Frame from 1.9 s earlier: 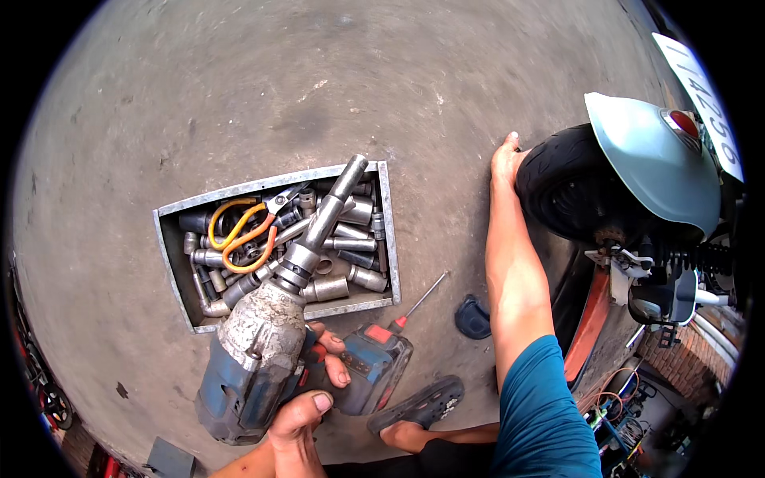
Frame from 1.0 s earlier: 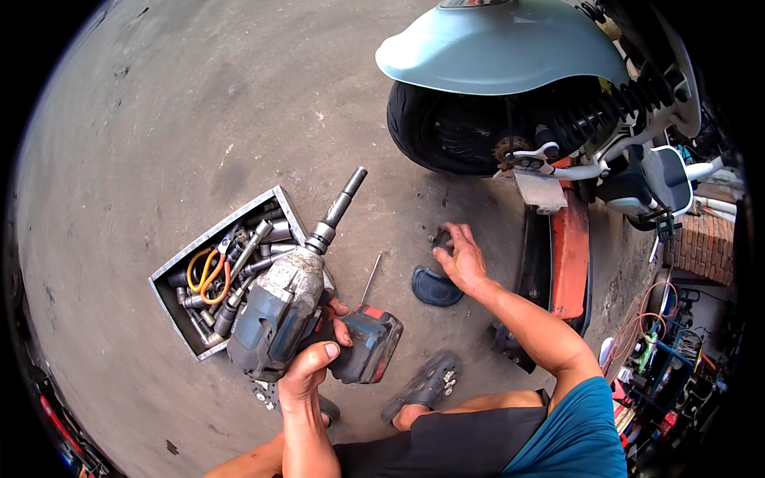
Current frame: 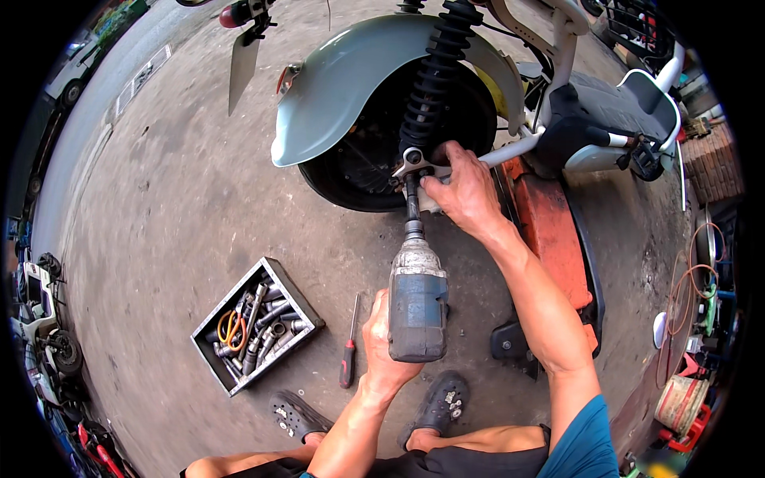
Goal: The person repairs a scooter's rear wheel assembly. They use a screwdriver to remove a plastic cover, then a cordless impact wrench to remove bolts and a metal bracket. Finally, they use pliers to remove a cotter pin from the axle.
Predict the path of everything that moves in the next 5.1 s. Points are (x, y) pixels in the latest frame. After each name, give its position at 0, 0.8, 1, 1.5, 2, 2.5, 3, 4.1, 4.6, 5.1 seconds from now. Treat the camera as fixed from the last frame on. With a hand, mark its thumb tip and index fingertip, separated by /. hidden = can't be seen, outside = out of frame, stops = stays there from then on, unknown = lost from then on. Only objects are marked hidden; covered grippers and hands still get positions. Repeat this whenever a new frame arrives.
cordless impact wrench: (417, 301) (439, 295) (438, 298) (434, 314) (350, 322) (367, 322) (394, 318) (447, 289) (458, 288) (449, 293)
long slim socket: (412, 200) (417, 196) (417, 198) (425, 207) (348, 208) (373, 209) (402, 207) (430, 193) (429, 192) (440, 197)
left hand: (430, 320)/(421, 294) (438, 313)/(410, 292) (437, 316)/(413, 291) (432, 330)/(427, 307) (377, 338)/(375, 332) (396, 341)/(393, 338) (409, 336)/(407, 324) (451, 319)/(418, 272) (453, 310)/(424, 290) (448, 313)/(422, 290)
right hand: (432, 181)/(439, 161) (432, 175)/(431, 157) (434, 175)/(431, 157) (433, 178)/(438, 166) (419, 181)/(425, 175) (417, 183)/(422, 175) (443, 249)/(454, 243) (445, 166)/(434, 156) (442, 167)/(428, 156) (458, 185)/(461, 194)

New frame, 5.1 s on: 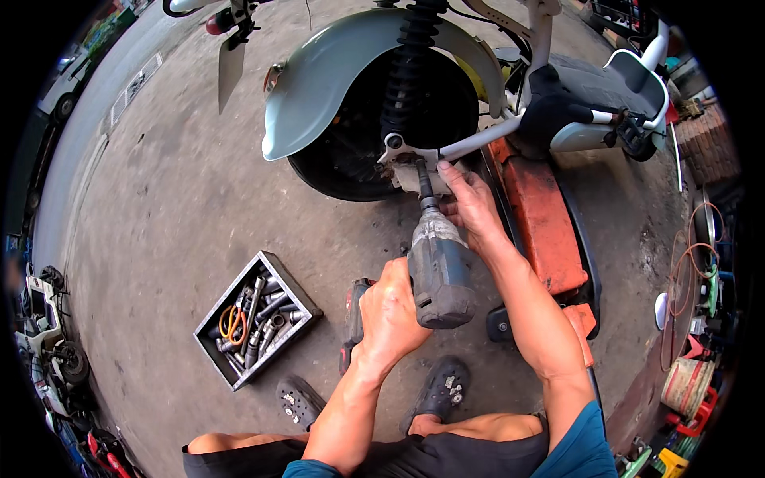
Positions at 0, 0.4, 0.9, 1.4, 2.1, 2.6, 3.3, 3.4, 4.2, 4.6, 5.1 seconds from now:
cordless impact wrench: (439, 272) (439, 302) (389, 333) (389, 351) (237, 327) (219, 372) (228, 392) (227, 393) (232, 414) (244, 415) (251, 415)
long slim socket: (424, 180) (439, 207) (403, 281) (404, 280) (400, 297) (393, 290) hidden hidden hidden hidden hidden
flat metal bracket: (417, 178) (436, 205) (420, 279) (414, 274) (402, 274) (399, 281) (398, 288) (398, 287) (405, 285) stops
left hand: (439, 293)/(412, 271) (436, 325)/(411, 277) (402, 361)/(391, 349) (404, 373)/(393, 351) (245, 354)/(245, 329) (241, 392)/(240, 371) (247, 410)/(245, 393) (246, 412)/(244, 394) (252, 428)/(246, 411) (263, 430)/(259, 413) (269, 431)/(266, 416)
right hand: (443, 169)/(448, 178) (455, 205)/(448, 197) (423, 270)/(424, 266) (428, 270)/(431, 266) (402, 279)/(412, 292) (397, 295)/(408, 283) (404, 298)/(405, 286) (402, 302)/(404, 290) (306, 298)/(309, 287) (285, 303)/(282, 290) (298, 324)/(301, 318)

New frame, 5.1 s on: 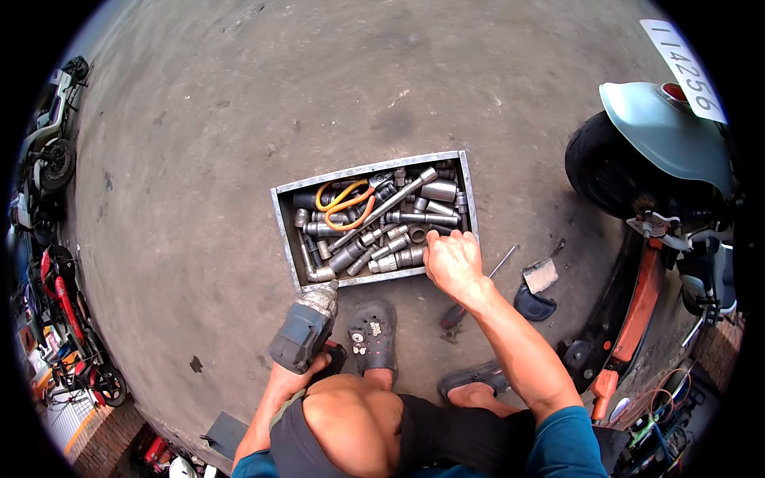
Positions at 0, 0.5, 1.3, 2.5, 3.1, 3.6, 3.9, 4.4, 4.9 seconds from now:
cordless impact wrench: (305, 330) (307, 334) (330, 290) (570, 297) (598, 292) (594, 290) (591, 290) (550, 329) (471, 309)
wide steel socket: hidden hidden (480, 199) (631, 233) (627, 227) (627, 226) (626, 227) (592, 269) (578, 226)
left hand: (326, 359)/(326, 338) (329, 360)/(328, 337) (348, 329)/(351, 301) (566, 315)/(576, 294) (587, 308)/(600, 272) (589, 303)/(593, 277) (585, 304)/(591, 276) (523, 347)/(557, 294) (468, 312)/(495, 282)
right hand: (431, 249)/(436, 243) (371, 261)/(359, 251) (482, 185)/(461, 186) (638, 240)/(619, 239) (636, 220)/(618, 207) (638, 219)/(618, 210) (638, 220)/(621, 211) (603, 253)/(583, 250) (614, 222)/(591, 208)

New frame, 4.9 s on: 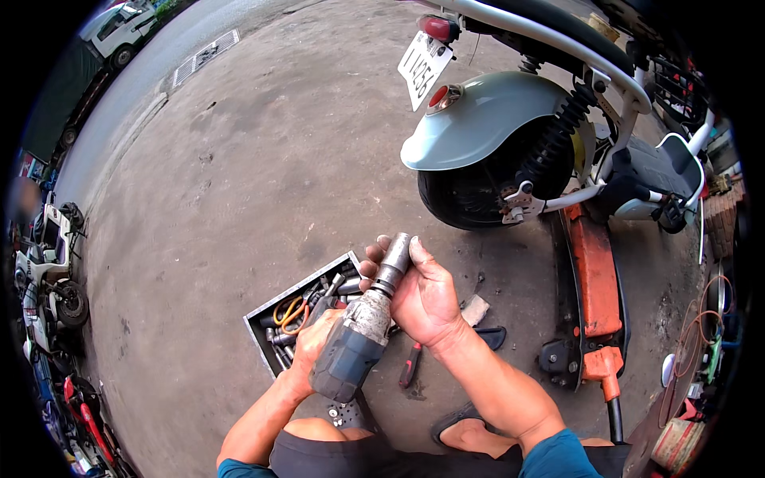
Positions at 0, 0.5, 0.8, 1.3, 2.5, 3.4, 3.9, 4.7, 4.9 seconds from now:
cordless impact wrench: (354, 347) (301, 337) (300, 344) (237, 399) (260, 334) (374, 381) (436, 327) (482, 326) (502, 305)
wide steel socket: (396, 258) (359, 284) (352, 292) (388, 308) hidden hidden hidden hidden hidden
medium steel socket: hidden hidden hidden hidden (324, 296) (458, 373) (500, 331) (509, 252) (514, 231)
left hand: (358, 350)/(358, 322) (326, 373)/(340, 339) (317, 376)/(333, 349) (252, 408)/(258, 386) (283, 370)/(296, 333) (353, 400)/(371, 380) (442, 382)/(450, 364) (484, 336)/(487, 318) (502, 316)/(494, 291)
right hand: (418, 237)/(387, 242) (373, 274)/(352, 266) (368, 274)/(363, 273) (380, 296)/(384, 296) (324, 314)/(321, 290) (467, 392)/(454, 379) (492, 333)/(507, 323) (523, 246)/(500, 246) (520, 230)/(501, 238)

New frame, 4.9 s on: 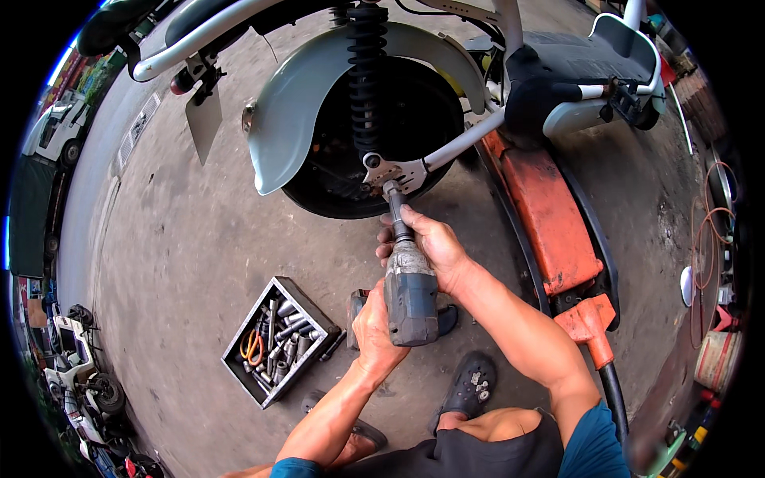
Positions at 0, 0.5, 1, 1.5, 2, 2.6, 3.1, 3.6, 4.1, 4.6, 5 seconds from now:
cordless impact wrench: (410, 296) (427, 282) (421, 277) (420, 283) (423, 282) (424, 292) (392, 403) (397, 406) stops
medium steel socket: (398, 210) (397, 202) (395, 202) (395, 204) (396, 204) (402, 212) (416, 336) (409, 354) (414, 361) stops
steel axle nut: (391, 188) hidden hidden hidden hidden hidden (418, 318) (422, 322) (431, 352) stops
left hand: (415, 307)/(394, 285) (412, 299)/(385, 269) (419, 289)/(393, 281) (411, 292)/(388, 282) (411, 291)/(390, 280) (421, 308)/(395, 287) (368, 398)/(371, 375) (377, 403)/(380, 381) (398, 265)/(388, 230) (405, 219)/(385, 188) (400, 213)/(388, 193)
right hand: (405, 207)/(387, 223) (411, 195)/(377, 212) (405, 186)/(377, 206) (404, 183)/(377, 202) (406, 182)/(379, 200) (401, 182)/(381, 204) (418, 311)/(414, 319) (422, 326)/(425, 315) (407, 213)/(405, 182) (412, 204)/(404, 186) (405, 196)/(403, 183)

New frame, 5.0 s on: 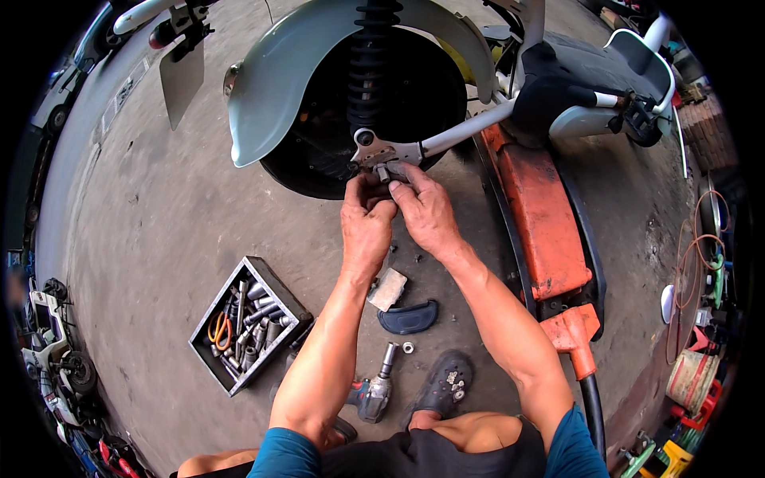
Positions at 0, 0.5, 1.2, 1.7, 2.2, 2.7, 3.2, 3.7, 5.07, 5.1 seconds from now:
small metal washer: (380, 174) (381, 174) (391, 227) (374, 293) (362, 337) (362, 337) (362, 337) (362, 337) hidden hidden
orange and yellow handled snips: (222, 330) (222, 330) (222, 330) (222, 330) (226, 325) (212, 336) (346, 231) (360, 185) (462, 222) (464, 219)
left hand: (388, 199)/(377, 175) (391, 196)/(371, 171) (392, 236)/(389, 236) (366, 334)/(361, 332) (222, 331)/(214, 331) (220, 344)/(208, 344) (346, 268)/(349, 247) (356, 217)/(356, 211) (432, 221)/(469, 217) (434, 218)/(472, 212)
right hand: (396, 181)/(395, 166) (393, 177)/(393, 168) (397, 228)/(397, 226) (407, 292)/(413, 289) (431, 243)/(430, 243) (445, 159)/(432, 156) (429, 165)/(416, 160) (465, 129)/(439, 139) (479, 181)/(462, 187) (479, 182)/(462, 189)

